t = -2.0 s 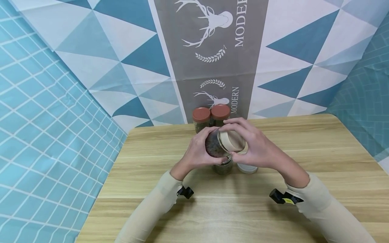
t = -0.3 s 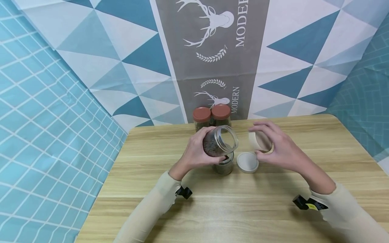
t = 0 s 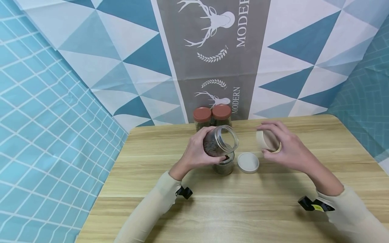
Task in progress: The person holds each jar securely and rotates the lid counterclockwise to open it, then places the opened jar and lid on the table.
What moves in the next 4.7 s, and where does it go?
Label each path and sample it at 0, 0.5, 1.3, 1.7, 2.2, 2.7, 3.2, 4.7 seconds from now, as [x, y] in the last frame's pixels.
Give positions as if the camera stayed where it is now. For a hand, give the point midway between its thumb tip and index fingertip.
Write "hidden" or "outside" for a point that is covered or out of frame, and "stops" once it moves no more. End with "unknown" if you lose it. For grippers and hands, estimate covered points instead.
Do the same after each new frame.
clear glass jar of brown spice: [220, 141] [220, 141] [220, 140] [220, 141] [220, 141] [219, 141] [219, 141] [206, 143]
beige jar lid: [267, 140] [275, 140] [271, 148] [271, 151] [271, 155] [270, 159] stops
left hand: [218, 143] [218, 143] [218, 143] [218, 143] [218, 143] [217, 143] [217, 143] [203, 146]
right hand: [258, 141] [266, 141] [264, 153] [263, 155] [263, 160] [263, 164] [261, 166] [260, 166]

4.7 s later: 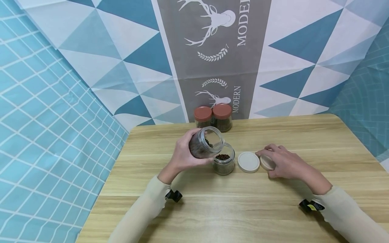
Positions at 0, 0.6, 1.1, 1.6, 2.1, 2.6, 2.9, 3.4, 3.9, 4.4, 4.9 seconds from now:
clear glass jar of brown spice: [206, 142] [195, 145] [188, 143] [187, 143] [192, 149] [195, 153] [196, 155] [198, 158] stops
left hand: [204, 145] [194, 148] [190, 144] [189, 144] [193, 150] [196, 154] [197, 156] [198, 159] [199, 161] [199, 161] [198, 151]

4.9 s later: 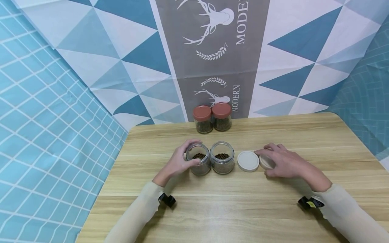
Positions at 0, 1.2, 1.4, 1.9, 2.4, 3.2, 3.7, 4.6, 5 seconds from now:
left hand: [197, 151] [192, 139] [192, 140] [189, 141] [190, 142] [190, 143] [189, 143] stops
right hand: [259, 165] [255, 151] [253, 148] [247, 135] [236, 127] [220, 114] [215, 109] [208, 112] [208, 114]

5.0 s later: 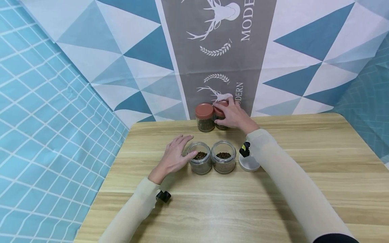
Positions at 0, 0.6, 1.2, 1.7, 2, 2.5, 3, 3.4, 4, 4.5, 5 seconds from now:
glass jar with red lid: [222, 115] [223, 116] [226, 118] [227, 118] [227, 119] [227, 113] [227, 109] [227, 109] [228, 107] [231, 109] [231, 113]
right hand: [211, 112] [211, 113] [215, 114] [215, 115] [215, 114] [216, 108] [217, 104] [219, 106] [221, 104] [224, 107] [225, 111]

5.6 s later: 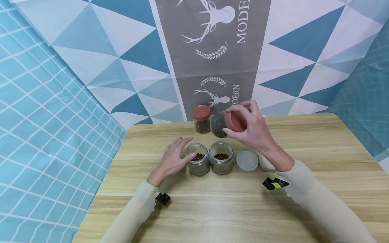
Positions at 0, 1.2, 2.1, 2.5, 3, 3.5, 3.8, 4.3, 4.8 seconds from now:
glass jar with red lid: [228, 124] [227, 133] [227, 134] stops
left hand: [191, 145] [193, 139] [207, 139] [214, 139] [221, 138] stops
right hand: [224, 120] [223, 130] [223, 132] [220, 134] [216, 136] [216, 136] [216, 135] [222, 127] [220, 133]

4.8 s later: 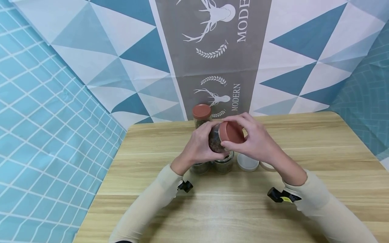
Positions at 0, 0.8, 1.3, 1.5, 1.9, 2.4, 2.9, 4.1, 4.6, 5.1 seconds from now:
right hand: [220, 132] [219, 136] [221, 142] [222, 139] [225, 131] [221, 136] [220, 137] [227, 131] [223, 134] [222, 137]

